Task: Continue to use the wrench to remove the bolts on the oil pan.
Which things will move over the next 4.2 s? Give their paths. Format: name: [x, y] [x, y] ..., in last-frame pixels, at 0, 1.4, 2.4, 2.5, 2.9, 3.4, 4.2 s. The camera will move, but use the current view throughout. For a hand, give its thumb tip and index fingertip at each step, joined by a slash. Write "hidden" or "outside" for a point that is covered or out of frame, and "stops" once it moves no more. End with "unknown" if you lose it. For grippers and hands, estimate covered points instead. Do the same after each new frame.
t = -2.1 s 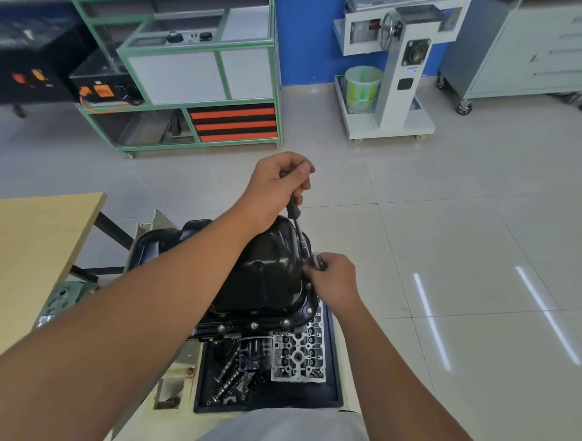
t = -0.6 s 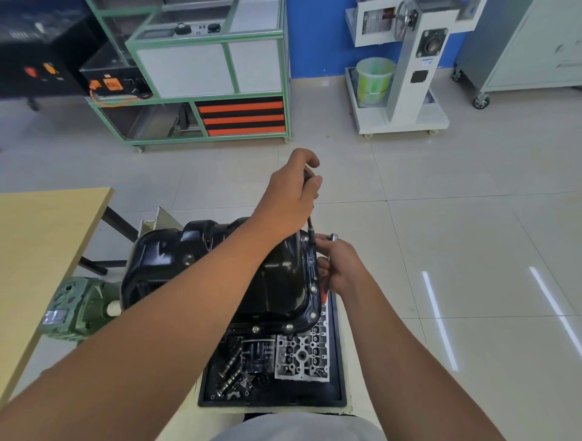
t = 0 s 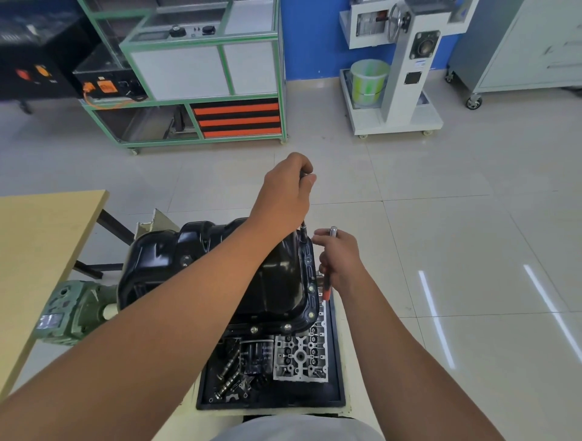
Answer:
black-handled socket driver: [304, 224] [300, 210] [298, 204] [298, 203] [301, 207] [300, 208] [303, 203]
red-handled ratchet wrench: [328, 266] [317, 281] stops
left hand: [309, 172]/[311, 174] [305, 169]/[300, 153] [303, 178]/[304, 164] [295, 182]/[307, 160] [312, 181]/[305, 165] [310, 180]/[303, 170] [297, 182]/[309, 162]

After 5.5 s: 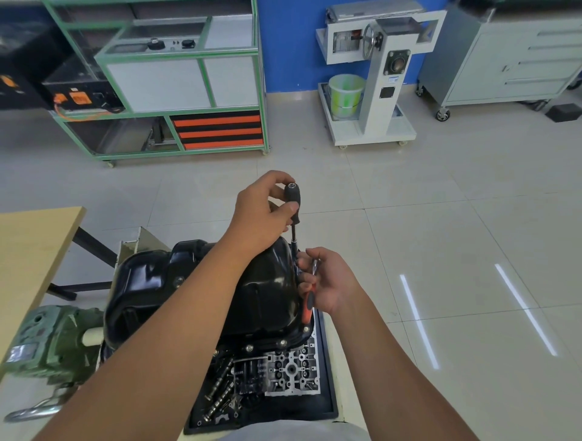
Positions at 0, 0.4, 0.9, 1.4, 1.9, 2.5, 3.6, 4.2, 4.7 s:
left hand: [291, 204]/[295, 182] [299, 200]/[287, 187] [301, 200]/[286, 189] [303, 202]/[288, 191] [303, 207]/[297, 191] [291, 203]/[298, 185] [293, 204]/[297, 185] [298, 201]/[292, 190] [288, 203]/[293, 184]

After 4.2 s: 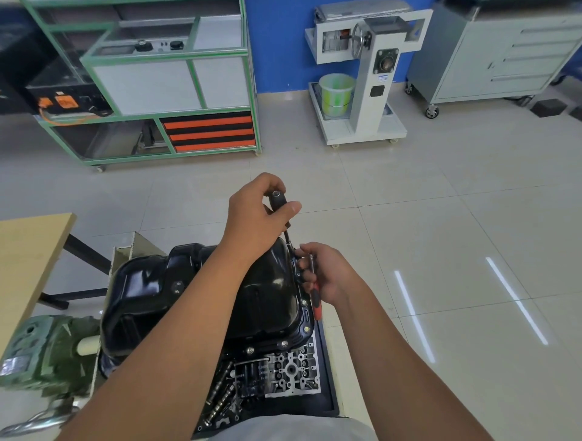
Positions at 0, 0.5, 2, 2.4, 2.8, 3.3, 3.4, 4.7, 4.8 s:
black-handled socket driver: [285, 226] [286, 222] [282, 221] [275, 221] [273, 218] [280, 215] [281, 218] [282, 223] [282, 223]
red-handled ratchet wrench: [315, 287] [316, 286] [316, 282] [301, 249] [302, 252] [316, 276] [313, 281] [302, 290] [303, 291]
left hand: [295, 202]/[289, 190] [285, 204]/[289, 185] [285, 196]/[279, 185] [274, 190]/[267, 183] [269, 188]/[262, 181] [265, 186]/[259, 180] [269, 189]/[263, 182] [275, 195]/[271, 185] [275, 195]/[272, 185]
right hand: [300, 250]/[297, 256] [300, 250]/[297, 256] [298, 261]/[293, 259] [288, 258]/[290, 259] [291, 257]/[285, 258] [303, 276]/[307, 282] [304, 282]/[309, 288] [310, 296]/[300, 284] [309, 296]/[297, 281]

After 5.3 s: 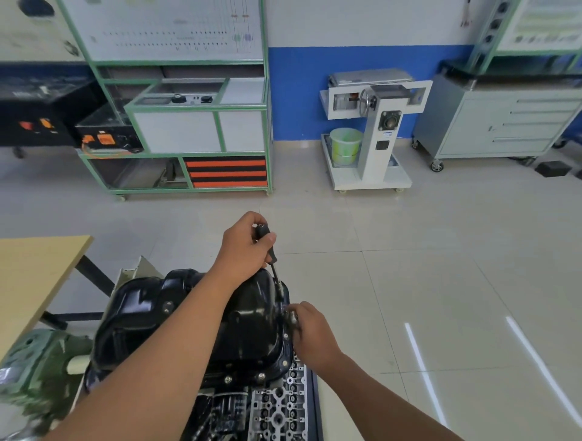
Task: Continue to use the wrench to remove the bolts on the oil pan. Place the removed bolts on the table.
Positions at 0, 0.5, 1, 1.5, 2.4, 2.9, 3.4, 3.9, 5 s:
black-handled socket driver: [272, 259] [259, 229] outside outside outside [216, 212] [277, 282] [278, 282] [283, 294]
red-handled ratchet wrench: [295, 322] [295, 258] outside outside outside [218, 298] [319, 337] [296, 327] [312, 375]
left hand: [269, 234]/[268, 228] [257, 205]/[255, 194] outside outside outside [217, 187]/[210, 178] [283, 265]/[290, 256] [289, 275]/[292, 253] [293, 272]/[293, 263]
right hand: [298, 325]/[283, 311] [286, 223]/[277, 224] outside outside outside [221, 248]/[216, 243] [315, 292]/[313, 294] [296, 286]/[289, 289] [314, 335]/[308, 329]

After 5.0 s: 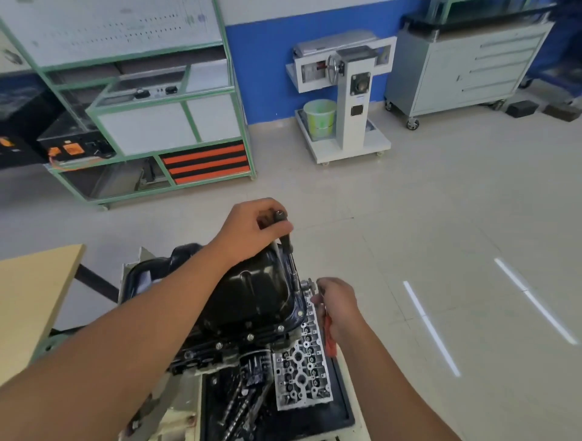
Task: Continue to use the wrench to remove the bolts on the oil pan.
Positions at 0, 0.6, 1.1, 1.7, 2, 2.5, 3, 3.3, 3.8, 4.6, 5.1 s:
black-handled socket driver: [287, 247] [289, 257] [289, 258] [293, 261] [293, 261] [290, 263] [295, 258] [288, 259] [286, 260] [286, 264] [279, 267]
red-handled ratchet wrench: [326, 322] [313, 294] [307, 294] [327, 256] [321, 237] [323, 236] [330, 228] [318, 231] [318, 234] [296, 226] [293, 229]
left hand: [293, 225]/[291, 217] [298, 235]/[281, 242] [298, 238]/[288, 244] [296, 239]/[297, 233] [295, 237]/[290, 243] [300, 246]/[301, 233] [291, 243]/[305, 225] [289, 246]/[291, 229] [284, 244]/[296, 228] [296, 260]/[302, 243] [290, 259]/[293, 249]
right hand: [322, 287]/[316, 283] [298, 296]/[299, 291] [296, 296]/[296, 286] [317, 211]/[314, 211] [283, 212]/[284, 215] [286, 224]/[293, 221] [293, 214]/[302, 213] [280, 217]/[288, 215] [281, 218]/[288, 218] [303, 232]/[296, 221] [303, 231]/[298, 228]

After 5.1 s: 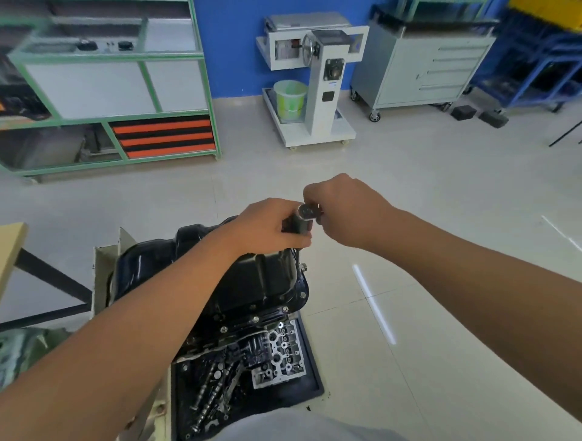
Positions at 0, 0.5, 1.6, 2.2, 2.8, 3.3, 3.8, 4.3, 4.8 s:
black-handled socket driver: [298, 247] [297, 244] [303, 247] [297, 246] [297, 244] [298, 240] [298, 250] [299, 265] [296, 247]
red-handled ratchet wrench: [315, 211] [309, 212] [325, 218] [316, 219] [329, 206] [330, 238] [316, 208] [336, 245] [340, 228]
left hand: [313, 240]/[311, 230] [315, 240]/[317, 220] [313, 240]/[318, 228] [316, 237]/[308, 223] [309, 238]/[307, 225] [313, 232]/[307, 216] [318, 246]/[310, 222] [311, 257]/[302, 238] [307, 230]/[311, 216]
right hand: [324, 213]/[319, 210] [307, 197]/[316, 224] [311, 203]/[324, 224] [308, 225]/[314, 220] [337, 211]/[328, 208] [315, 235]/[321, 222] [321, 213]/[322, 219] [305, 255]/[310, 250] [303, 214]/[300, 217]

